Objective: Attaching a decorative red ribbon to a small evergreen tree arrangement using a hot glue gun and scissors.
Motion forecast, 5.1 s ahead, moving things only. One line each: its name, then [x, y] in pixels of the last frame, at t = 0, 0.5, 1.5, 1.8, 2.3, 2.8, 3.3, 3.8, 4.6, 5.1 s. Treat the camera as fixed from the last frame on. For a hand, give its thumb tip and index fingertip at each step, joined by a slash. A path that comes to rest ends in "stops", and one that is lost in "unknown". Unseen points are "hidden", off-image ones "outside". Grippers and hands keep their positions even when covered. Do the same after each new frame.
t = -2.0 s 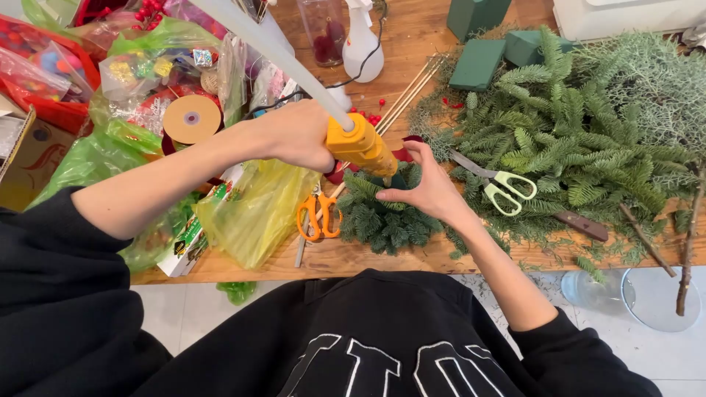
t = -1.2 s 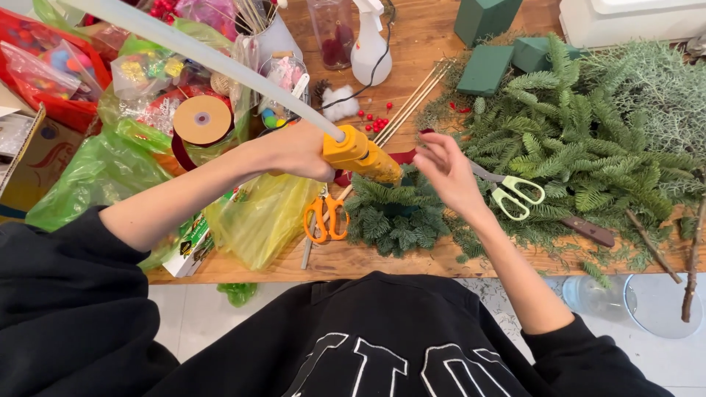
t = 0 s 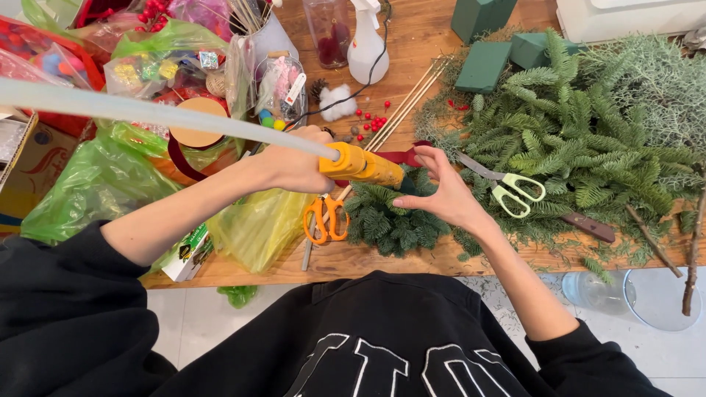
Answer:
yellow hot glue gun: [355, 165] [351, 159] [363, 97] [367, 96] [376, 101] [390, 104] [390, 108] [349, 75] [424, 28] [409, 29]
dark red velvet ribbon strip: [399, 158] [399, 158] [399, 158] [399, 158] [399, 158] [399, 158] [399, 158] [399, 158] [459, 120] [456, 111]
left hand: [326, 181]/[316, 175] [325, 175]/[316, 167] [334, 138]/[341, 134] [333, 138]/[340, 135] [337, 139]/[339, 135] [347, 143]/[343, 142] [349, 147]/[345, 144] [333, 122]/[336, 97] [427, 65]/[411, 49] [442, 48]/[437, 46]
right hand: [392, 207]/[417, 150] [391, 209]/[417, 152] [385, 204]/[410, 138] [387, 206]/[410, 141] [387, 206]/[412, 141] [387, 206]/[412, 141] [387, 205]/[412, 140] [388, 202]/[422, 138] [596, 69]/[548, 76] [556, 45]/[549, 62]

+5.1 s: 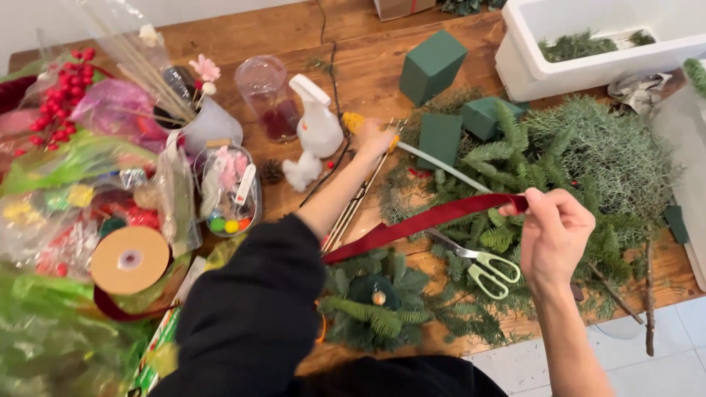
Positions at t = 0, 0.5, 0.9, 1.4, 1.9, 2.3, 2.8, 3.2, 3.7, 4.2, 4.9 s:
yellow hot glue gun: [362, 126] [346, 173] stops
dark red velvet ribbon strip: [425, 219] [376, 382] outside outside [343, 396] [304, 357] [321, 352] [302, 353] [290, 343] [347, 333] [354, 304]
left hand: [396, 130]/[389, 124] [382, 274]/[369, 275] [341, 311]/[335, 305] [377, 316]/[378, 308] [375, 331]/[376, 326] [383, 347]/[385, 344] [400, 344]/[399, 340] [379, 341]/[381, 336] [362, 316]/[365, 311] [374, 271]/[383, 275] [375, 227]/[390, 221]
right hand: [530, 191]/[525, 208] [438, 279]/[440, 246] [410, 324]/[407, 315] [393, 328]/[388, 323] [384, 323]/[381, 321] [395, 317]/[400, 318] [408, 311]/[408, 309] [393, 319]/[393, 312] [378, 314]/[379, 309] [375, 314]/[376, 312] [382, 309]/[392, 305]

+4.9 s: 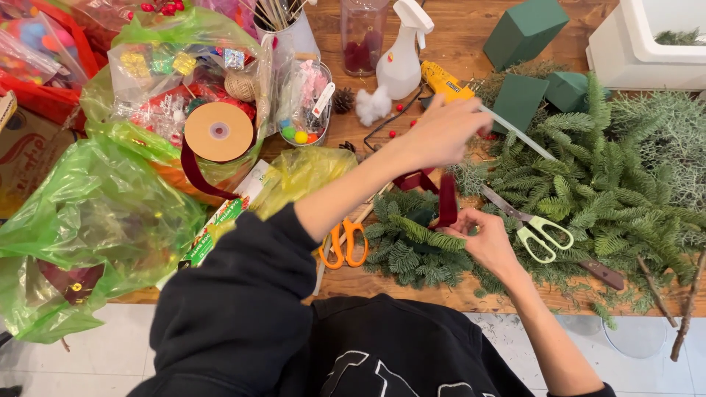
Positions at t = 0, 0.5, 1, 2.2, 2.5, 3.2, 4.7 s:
dark red velvet ribbon strip: [446, 194] [424, 184] [424, 183] [424, 182] [427, 185] [452, 186] [469, 189]
left hand: [462, 147]/[481, 141] [431, 236]/[416, 221] [429, 225]/[417, 217] [414, 226]/[428, 230] [408, 186]/[406, 178] [419, 171]/[417, 179] [448, 223]/[435, 195]
right hand: [442, 232]/[452, 231] [446, 232]/[454, 231] [447, 225]/[451, 225] [460, 230]/[449, 227] [453, 214]/[446, 192] [470, 176]/[456, 161] [482, 186]/[490, 161]

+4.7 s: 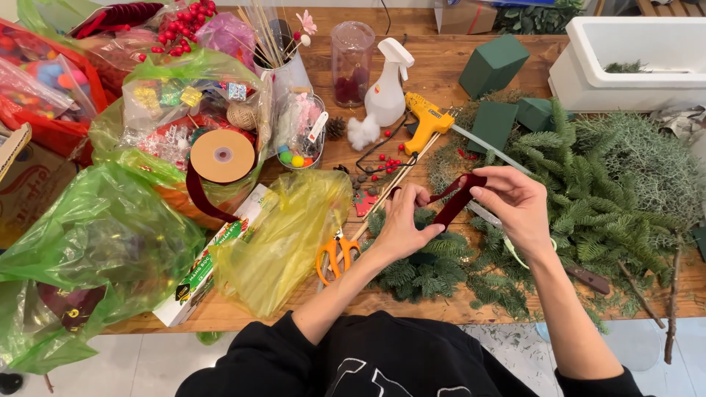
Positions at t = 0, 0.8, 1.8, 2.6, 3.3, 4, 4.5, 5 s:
left hand: [441, 231]/[426, 205] [444, 238]/[422, 208] [426, 215]/[436, 211] [327, 160]/[324, 153] [429, 221]/[430, 219] [426, 227]/[431, 228] [411, 212]/[420, 206] [434, 236]/[441, 227]
right hand: [468, 191]/[473, 168] [468, 188]/[470, 162] [498, 182]/[502, 158] [504, 200]/[506, 174] [500, 192]/[504, 164] [494, 180]/[499, 153] [493, 191]/[494, 159] [497, 200]/[491, 176]

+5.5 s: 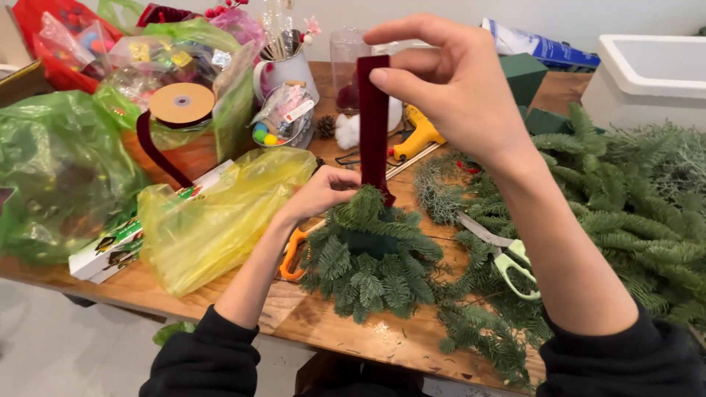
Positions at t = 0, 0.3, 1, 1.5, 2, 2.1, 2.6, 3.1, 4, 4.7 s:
dark red velvet ribbon strip: [374, 127] [370, 127] [360, 123] [374, 126] [377, 123] [377, 122] [373, 124] [372, 127] [368, 123] [373, 119]
left hand: [361, 192]/[371, 196] [370, 192]/[383, 189] [365, 188]/[379, 171] [362, 187]/[379, 187] [369, 199]/[364, 207] [369, 197]/[366, 208] [363, 197]/[336, 193] [361, 201]/[332, 199] [365, 193]/[379, 183] [368, 186]/[378, 178]
right hand: [375, 72]/[364, 46] [368, 69]/[357, 46] [346, 82]/[337, 48] [352, 85]/[353, 54] [360, 80]/[359, 50] [359, 79]/[361, 48] [355, 91]/[356, 49] [356, 85]/[354, 50] [353, 81]/[357, 45] [361, 74]/[368, 50]

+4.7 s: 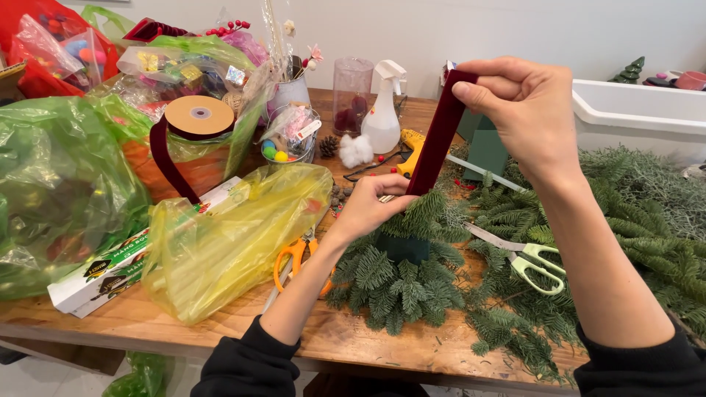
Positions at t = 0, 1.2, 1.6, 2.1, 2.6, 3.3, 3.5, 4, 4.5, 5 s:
left hand: [419, 197]/[425, 190] [427, 190]/[427, 184] [427, 186]/[430, 182] [431, 186]/[432, 173] [430, 184]/[427, 185] [430, 171]/[429, 177] [432, 169]/[438, 155] [460, 98]/[464, 98] [460, 100]/[462, 99] [454, 97]/[459, 101]
right hand: [453, 89]/[455, 70] [454, 86]/[457, 68] [453, 88]/[455, 72] [464, 90]/[461, 72] [461, 91]/[457, 77] [459, 88]/[459, 86] [459, 86]/[458, 83] [474, 100]/[465, 73] [418, 182]/[415, 175] [422, 181]/[411, 181]

